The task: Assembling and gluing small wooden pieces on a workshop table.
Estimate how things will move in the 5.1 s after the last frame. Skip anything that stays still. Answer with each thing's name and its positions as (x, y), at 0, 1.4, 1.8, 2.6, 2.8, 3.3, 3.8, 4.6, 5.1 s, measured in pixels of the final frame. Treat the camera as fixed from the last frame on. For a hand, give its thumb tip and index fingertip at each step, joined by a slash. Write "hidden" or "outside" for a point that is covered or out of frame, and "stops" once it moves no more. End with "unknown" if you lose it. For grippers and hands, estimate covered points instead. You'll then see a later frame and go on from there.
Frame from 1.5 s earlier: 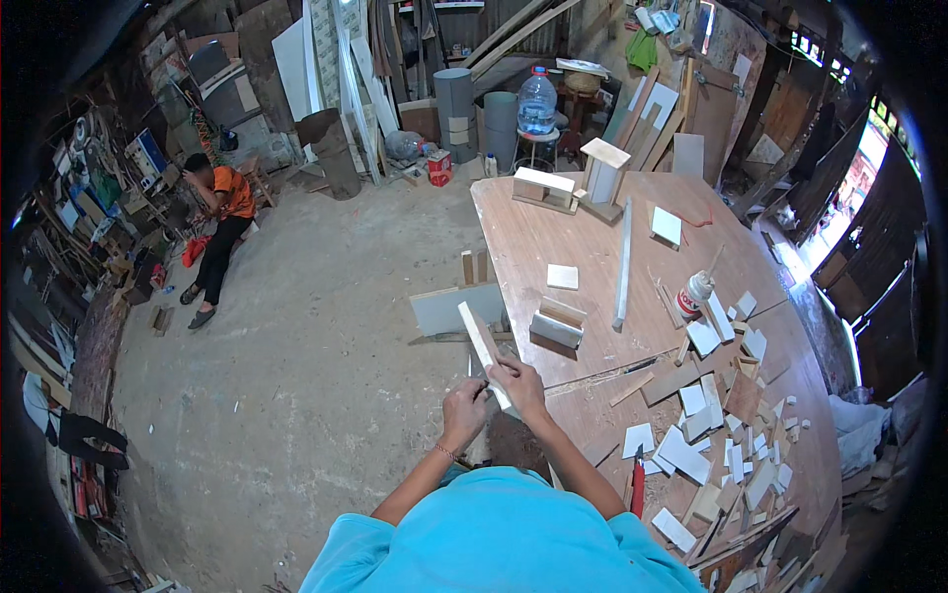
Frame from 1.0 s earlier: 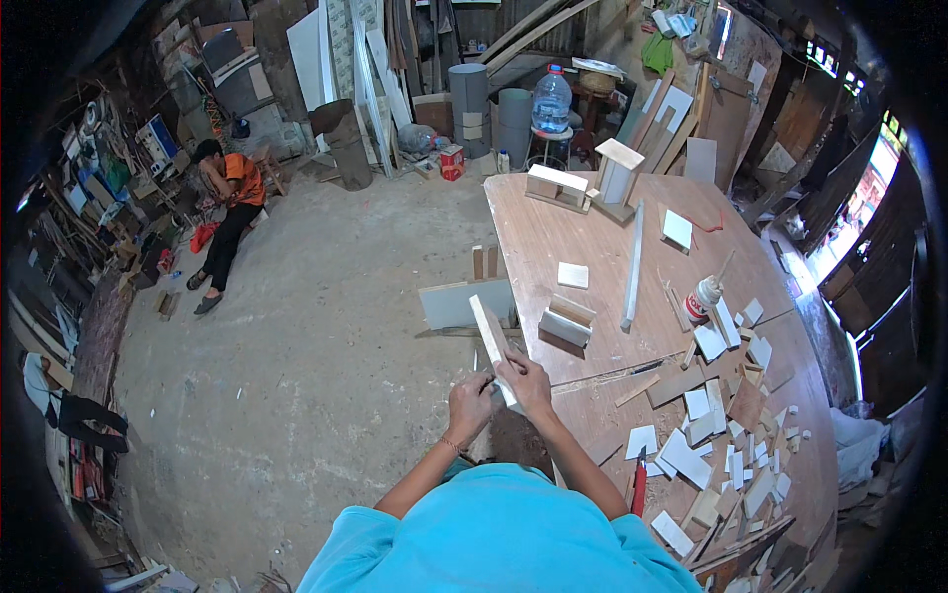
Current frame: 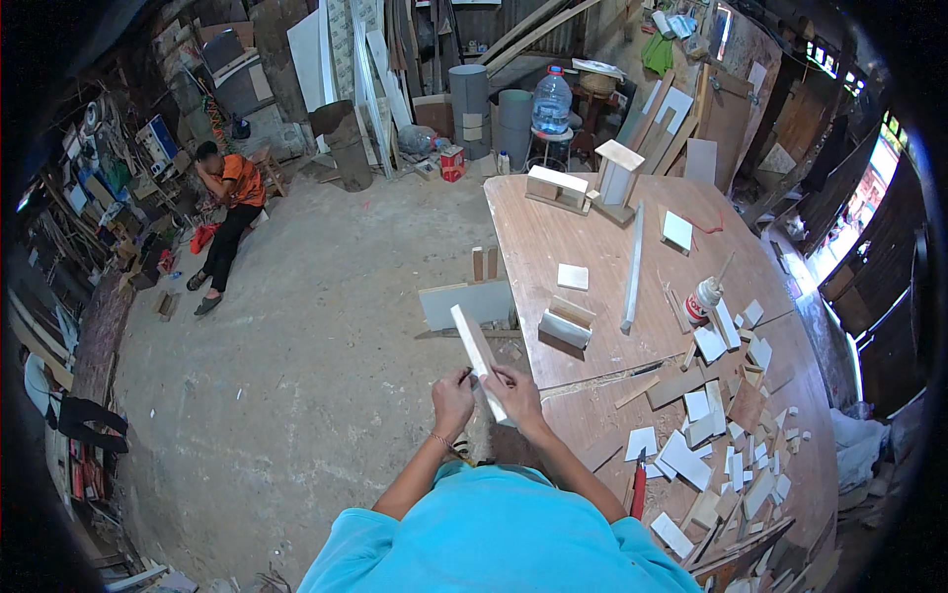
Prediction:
long wooden sanding block: (480, 363) (492, 361) (484, 367) (492, 361) (505, 356) (495, 348) (404, 349) (429, 376) (463, 346)
small white wooden piece: (472, 380) (485, 380) (477, 386) (483, 380) (500, 384) (490, 386) (406, 396) (421, 403) (460, 391)
left hand: (476, 381)/(475, 377) (482, 382)/(483, 379) (477, 385)/(477, 379) (486, 380)/(485, 375) (497, 382)/(496, 378) (484, 384)/(485, 380) (399, 396)/(404, 391) (418, 402)/(422, 398) (456, 386)/(457, 382)
right hand: (486, 377)/(498, 364) (494, 378)/(506, 366) (487, 387)/(499, 370) (494, 377)/(507, 364) (506, 374)/(518, 363) (492, 367)/(505, 358) (403, 366)/(421, 355) (421, 392)/(443, 388) (458, 364)/(478, 358)

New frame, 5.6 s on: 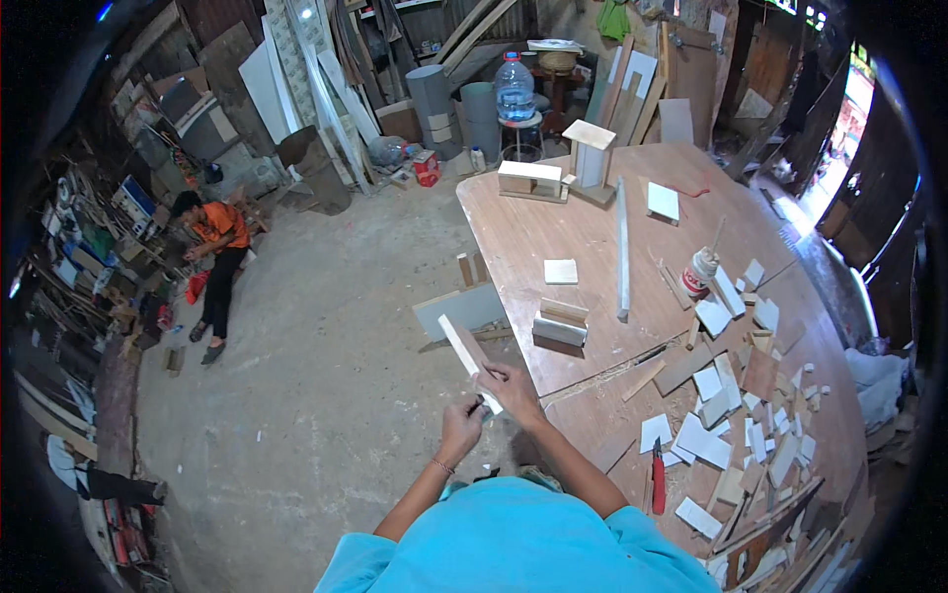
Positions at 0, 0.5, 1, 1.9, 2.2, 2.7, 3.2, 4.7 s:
long wooden sanding block: (471, 362) (508, 360) (471, 352) (470, 367) (472, 379) (456, 372) (463, 365) (463, 355)
small white wooden piece: (484, 405) (514, 408) (489, 401) (485, 403) (479, 405) (467, 399) (475, 394) (495, 409)
left hand: (479, 407)/(477, 404) (514, 411)/(513, 403) (486, 402)/(487, 397) (481, 407)/(485, 402) (478, 404)/(481, 402) (466, 402)/(471, 399) (473, 397)/(478, 393) (489, 408)/(494, 412)
right hand: (476, 383)/(487, 370) (512, 377)/(519, 369) (478, 371)/(488, 359) (474, 386)/(486, 367) (477, 396)/(488, 376) (463, 394)/(473, 370) (470, 386)/(480, 366) (469, 378)/(479, 357)

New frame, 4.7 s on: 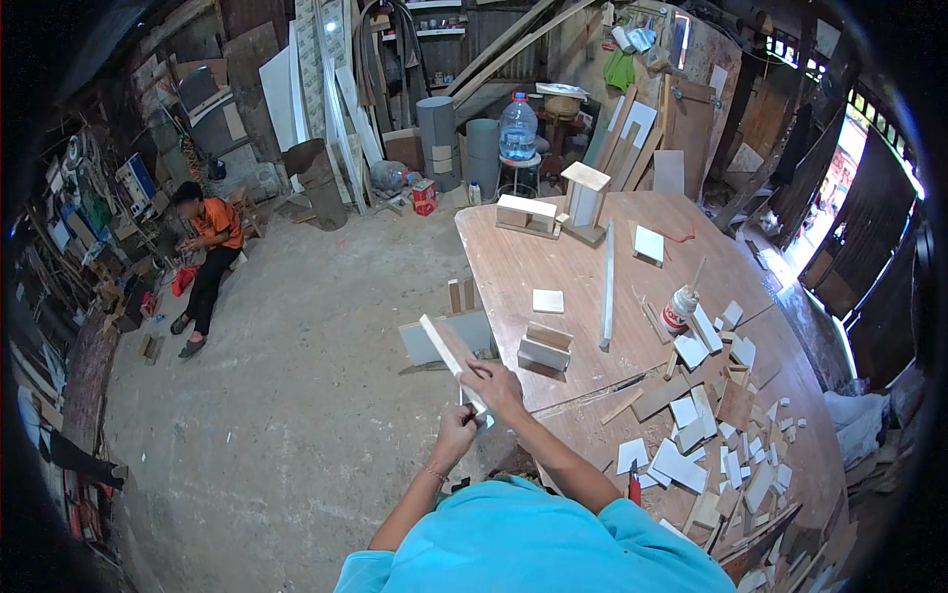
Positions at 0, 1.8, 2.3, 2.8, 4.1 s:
small white wooden piece: (480, 418) (451, 407) (472, 420) (474, 418) (456, 418)
left hand: (474, 417)/(478, 421) (451, 403)/(458, 403) (467, 416)/(473, 415) (470, 419)/(474, 416) (458, 416)/(462, 413)
right hand: (459, 382)/(469, 366) (453, 406)/(457, 378) (454, 391)/(465, 366) (457, 388)/(469, 367) (455, 398)/(465, 381)

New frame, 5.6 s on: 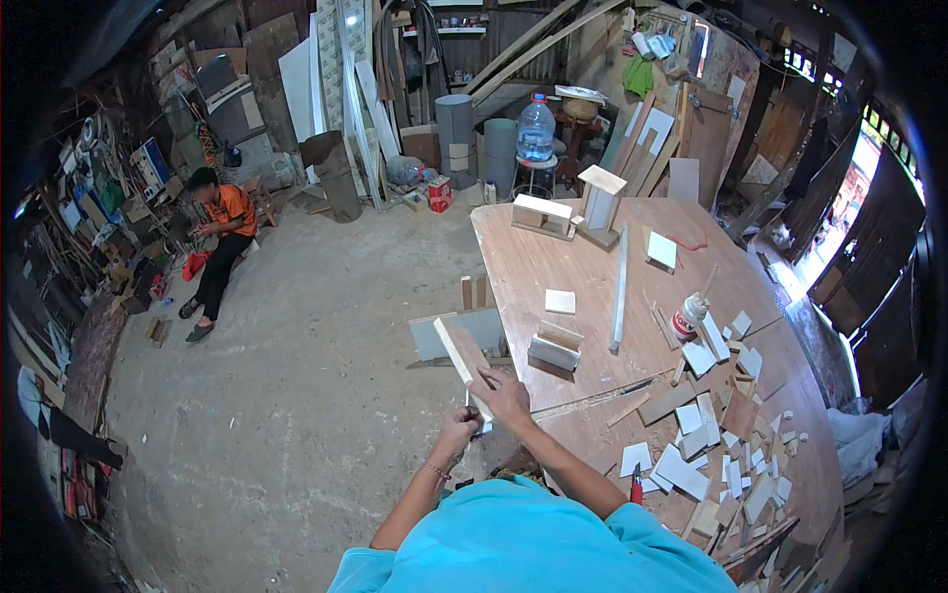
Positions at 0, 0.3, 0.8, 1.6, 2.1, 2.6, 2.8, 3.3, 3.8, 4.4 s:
long wooden sanding block: (467, 366) (468, 368) (473, 361) (471, 364) (469, 363) (464, 372) (459, 381) (478, 340) (489, 341) (473, 345)
small white wooden piece: (484, 425) (484, 421) (485, 420) (482, 416) (485, 416) (473, 416) (479, 414) (495, 409) (469, 379) (466, 382)
left hand: (478, 416)/(481, 416) (474, 417)/(480, 416) (482, 415)/(485, 416) (475, 410)/(479, 412) (476, 415)/(480, 414) (471, 409)/(478, 406) (468, 409)/(473, 408) (487, 405)/(492, 407) (473, 384)/(461, 364) (471, 386)/(467, 377)
right hand: (471, 387)/(483, 372) (468, 391)/(481, 374) (473, 381)/(484, 369) (472, 387)/(481, 377) (470, 383)/(482, 368) (467, 393)/(481, 372) (464, 402)/(478, 380) (478, 358)/(489, 347) (514, 347)/(499, 351) (490, 363)/(482, 356)

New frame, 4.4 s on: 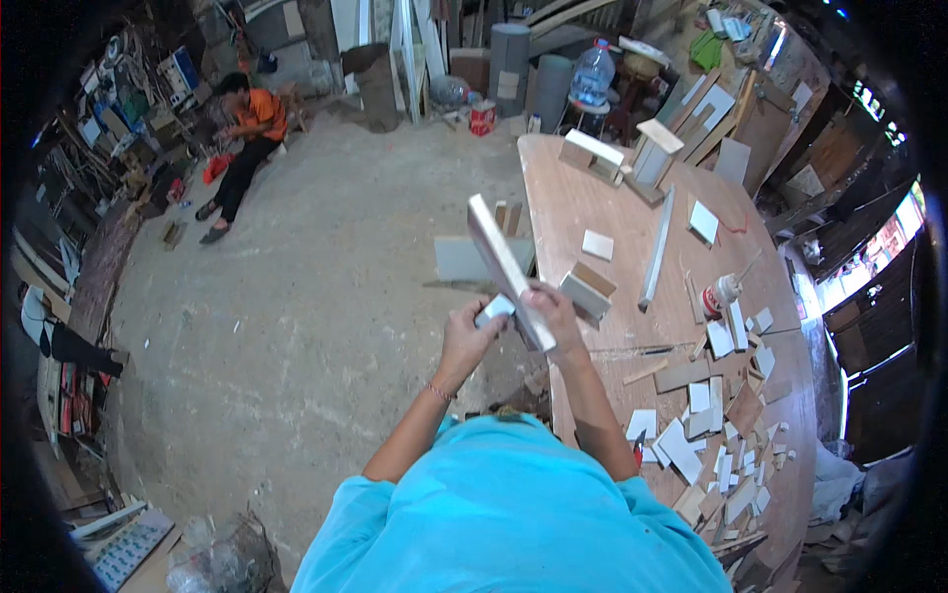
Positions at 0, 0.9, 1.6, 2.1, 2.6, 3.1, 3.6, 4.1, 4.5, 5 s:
long wooden sanding block: (510, 273) (509, 272) (493, 285) (506, 270) (506, 274) (499, 288) (494, 290) (513, 273) (509, 277) (522, 256)
small white wooden piece: (495, 311) (494, 303) (492, 329) (508, 330) (507, 322) (497, 330) (504, 334) (512, 337) (514, 334) (534, 340)
left hand: (500, 317)/(496, 306) (497, 314)/(500, 300) (488, 333)/(488, 323) (502, 334)/(498, 325) (501, 329)/(500, 316) (493, 329)/(494, 314) (487, 333)/(491, 321) (501, 337)/(507, 327) (506, 343)/(508, 333) (524, 347)/(529, 328)
right hand: (526, 296)/(516, 287) (524, 294)/(527, 271) (497, 317)/(513, 293) (507, 297)/(523, 284) (509, 300)/(523, 285) (506, 306)/(518, 294) (502, 307)/(511, 296) (512, 294)/(523, 286) (509, 296)/(522, 290) (527, 269)/(531, 272)

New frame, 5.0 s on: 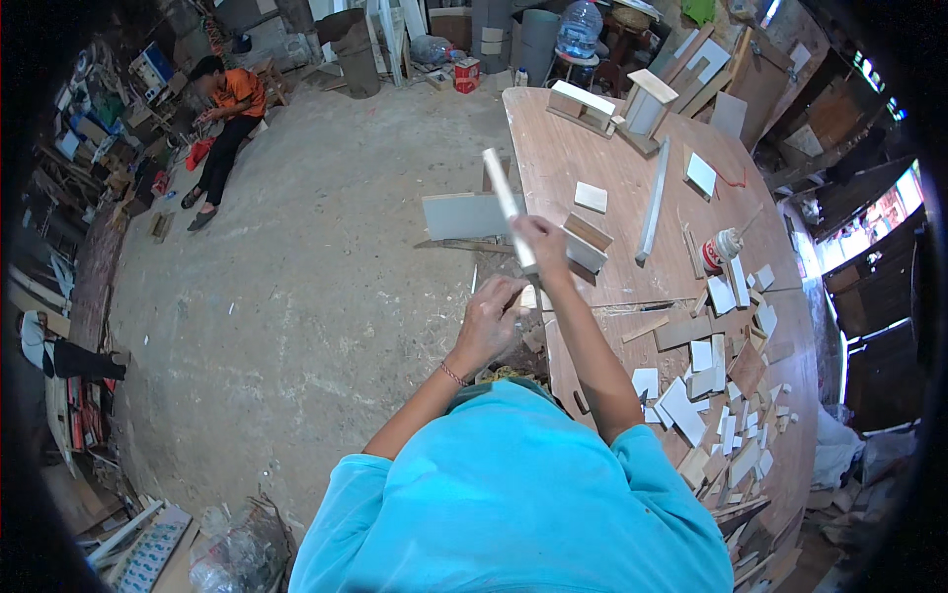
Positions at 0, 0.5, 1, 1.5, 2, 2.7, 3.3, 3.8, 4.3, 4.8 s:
long wooden sanding block: (510, 209) (505, 237) (494, 217) (499, 204) (502, 215) (484, 224) (476, 235) (496, 201) (466, 252) (470, 255)
small white wooden piece: (526, 298) (486, 274) (487, 286) (497, 278) (490, 279) (466, 267) (460, 274) (468, 271) (449, 275) (451, 283)
left hand: (516, 306)/(520, 286) (491, 278)/(488, 264) (484, 274)/(486, 274) (500, 289)/(491, 280) (503, 290)/(488, 278) (464, 265)/(454, 257) (467, 270)/(462, 264) (470, 265)/(468, 261) (467, 275)/(465, 269) (463, 282)/(457, 274)
right hand: (515, 223)/(520, 226) (529, 243)/(516, 248) (509, 231)/(504, 228) (511, 223)/(502, 217) (521, 229)/(508, 228) (505, 244)/(493, 238) (485, 261)/(492, 239) (502, 226)/(508, 209) (480, 280)/(495, 251) (471, 289)/(489, 260)

